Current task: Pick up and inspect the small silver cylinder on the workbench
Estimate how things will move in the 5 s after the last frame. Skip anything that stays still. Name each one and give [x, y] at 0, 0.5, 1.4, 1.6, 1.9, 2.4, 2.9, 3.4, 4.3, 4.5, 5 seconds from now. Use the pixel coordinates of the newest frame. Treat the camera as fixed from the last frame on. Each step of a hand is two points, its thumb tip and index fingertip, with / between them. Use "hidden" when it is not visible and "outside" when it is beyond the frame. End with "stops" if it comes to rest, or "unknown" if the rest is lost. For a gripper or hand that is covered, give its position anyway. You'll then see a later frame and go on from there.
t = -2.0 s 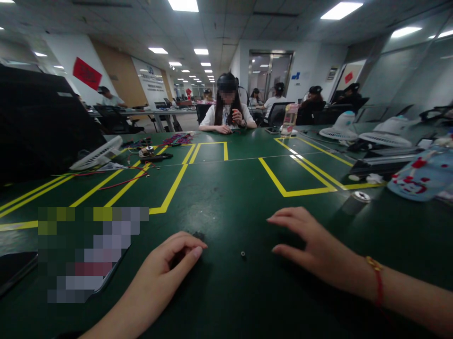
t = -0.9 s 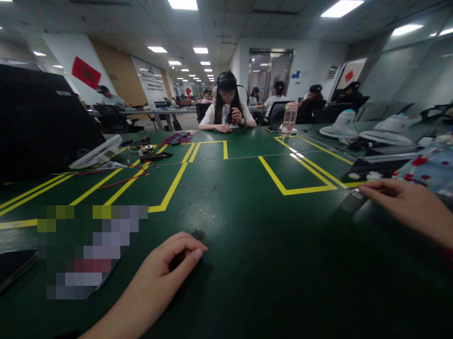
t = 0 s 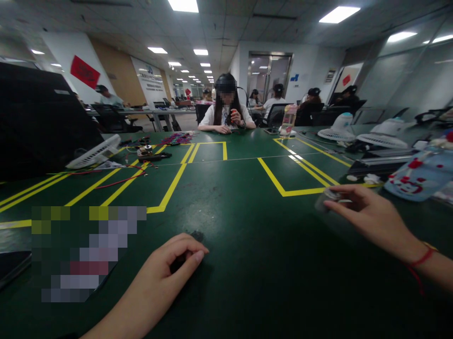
small silver cylindrical motor: [326, 202] [246, 238] [274, 225] [336, 198] [348, 199] [348, 199] [348, 199] [348, 199] [247, 239] [251, 238] [255, 241]
tiny dark metal gear: [311, 211] [247, 234] [244, 249] [244, 249] [244, 249] hidden hidden hidden [248, 234] [251, 231] [243, 250]
left hand: [203, 250]/[209, 258] [212, 245]/[219, 241] [232, 249]/[236, 237] [205, 247]/[210, 243] [201, 246]/[205, 242] [201, 245]/[206, 244] [200, 249]/[205, 247] [200, 249]/[207, 250] [226, 242]/[234, 236] [247, 235]/[255, 233] [240, 249]/[245, 249]
right hand: [328, 206]/[329, 193] [250, 256]/[246, 224] [278, 235]/[275, 210] [330, 205]/[335, 190] [326, 208]/[339, 183] [304, 202]/[298, 198] unknown

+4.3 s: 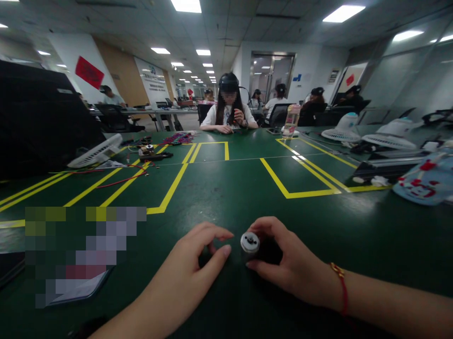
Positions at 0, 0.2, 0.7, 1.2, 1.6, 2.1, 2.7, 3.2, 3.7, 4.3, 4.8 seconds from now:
small silver cylindrical motor: [250, 246] [254, 244] [259, 247] [300, 215] [374, 201] [370, 203] [370, 203] [370, 203] [336, 199] [250, 248] [259, 249]
tiny dark metal gear: [251, 239] [254, 236] [245, 256] [245, 258] [245, 258] [252, 247] hidden hidden hidden [251, 243] [243, 245]
left hand: [228, 248]/[236, 241] [250, 241]/[259, 239] [242, 255]/[248, 255] [212, 246]/[219, 243] [197, 247]/[202, 248] [197, 250]/[202, 254] [197, 254]/[203, 259] [197, 254]/[203, 259] [199, 254]/[206, 259] [216, 248]/[224, 243] [241, 245]/[243, 246]
right hand: [255, 268]/[251, 233] [254, 266]/[252, 235] [262, 266]/[254, 237] [301, 223]/[300, 200] [356, 203]/[371, 184] [257, 251]/[254, 247] [381, 192]/[382, 192] [383, 194]/[382, 193] [339, 205]/[342, 190] [256, 271]/[251, 231] [263, 266]/[252, 241]

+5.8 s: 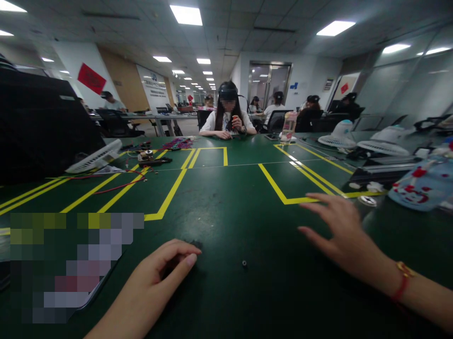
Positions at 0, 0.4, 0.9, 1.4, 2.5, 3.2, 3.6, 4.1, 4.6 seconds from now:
small silver cylindrical motor: [364, 205] [364, 205] [364, 205] [364, 205] [250, 253] [251, 255] [254, 255] [257, 258] [365, 205]
tiny dark metal gear: [244, 264] hidden hidden hidden [252, 246] [251, 249] [254, 247] [245, 265] [244, 266]
left hand: [197, 254]/[201, 256] [194, 256]/[199, 261] [195, 259]/[199, 264] [194, 260]/[199, 267] [207, 258]/[216, 255] [240, 245]/[245, 255] [250, 245]/[256, 249] [240, 266]/[246, 267] [204, 260]/[212, 259]
right hand: [305, 231]/[304, 206] [292, 223]/[289, 217] [369, 197]/[370, 195] [367, 197]/[373, 198] [259, 270]/[249, 247] [255, 276]/[243, 247] [255, 277]/[244, 249] [260, 279]/[248, 245] [353, 204]/[362, 193]

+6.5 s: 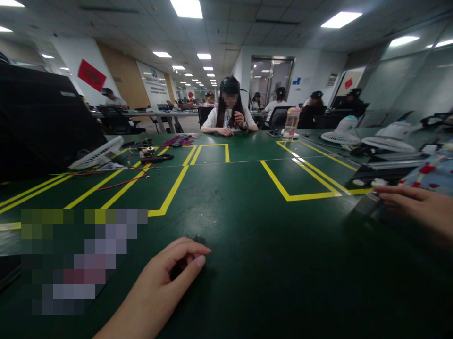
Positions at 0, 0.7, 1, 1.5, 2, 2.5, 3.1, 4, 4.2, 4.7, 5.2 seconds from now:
small silver cylindrical motor: [368, 204] [251, 251] [253, 250] [260, 250] [361, 195] [368, 202] [368, 202] [368, 202] [368, 202] [344, 197] [252, 247]
tiny dark metal gear: hidden hidden [253, 244] [250, 262] [246, 261] [246, 261] hidden hidden hidden hidden [253, 241]
left hand: [204, 255]/[212, 256] [207, 253]/[214, 252] [247, 242]/[256, 240] [248, 266]/[247, 262] [198, 260]/[204, 261] [200, 255]/[204, 264] [201, 257]/[206, 269] [200, 259]/[204, 273] [201, 258]/[205, 271] [202, 261]/[206, 277] [212, 253]/[219, 250]
right hand: [379, 193]/[380, 192] [254, 271]/[245, 241] [255, 270]/[250, 235] [259, 271]/[253, 242] [352, 196]/[358, 185] [260, 264]/[252, 244] [375, 189]/[378, 191] [380, 190]/[376, 188] [375, 191]/[380, 192] [338, 203]/[348, 191] [256, 269]/[253, 228]

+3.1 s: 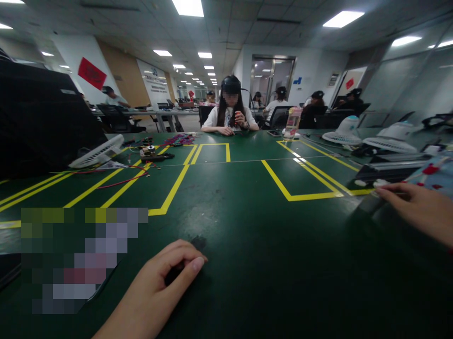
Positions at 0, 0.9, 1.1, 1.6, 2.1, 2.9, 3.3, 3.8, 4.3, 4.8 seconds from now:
small silver cylindrical motor: [371, 203] [371, 203] [371, 203] [347, 198] [254, 248] [261, 247] [361, 200] [368, 205] stops
tiny dark metal gear: hidden hidden hidden hidden [256, 241] [252, 260] [249, 262] [249, 262] hidden hidden
left hand: [203, 257]/[208, 269] [202, 259]/[206, 273] [203, 258]/[207, 271] [204, 261]/[208, 277] [214, 253]/[221, 251] [247, 260]/[251, 260] [204, 257]/[210, 252] [203, 255]/[208, 250] [204, 258]/[210, 254] [202, 259]/[209, 255]
right hand: [378, 190]/[381, 191] [383, 191]/[379, 189] [378, 192]/[383, 192] [341, 204]/[351, 191] [259, 270]/[255, 228] [263, 264]/[255, 234] [350, 201]/[357, 190] [256, 269]/[249, 255] [371, 193]/[374, 193] [376, 193]/[384, 195]

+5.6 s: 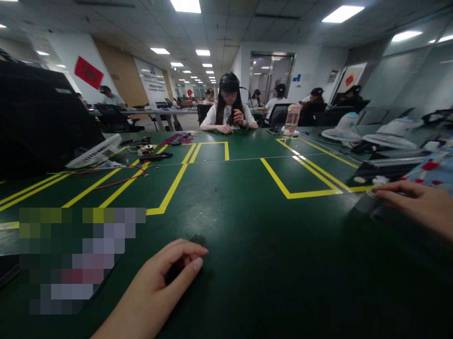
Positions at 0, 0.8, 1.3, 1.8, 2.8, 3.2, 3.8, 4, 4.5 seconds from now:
small silver cylindrical motor: [367, 202] [370, 200] [257, 247] [257, 254] [285, 225] [372, 202] stops
tiny dark metal gear: hidden hidden hidden [258, 250] [247, 263] [247, 263] hidden hidden hidden
left hand: [200, 258]/[208, 256] [200, 258]/[207, 257] [201, 259]/[208, 258] [243, 249]/[253, 244] [233, 263]/[236, 253] [203, 258]/[206, 264] [205, 258]/[209, 266] [206, 260]/[209, 270] [205, 261]/[209, 271]

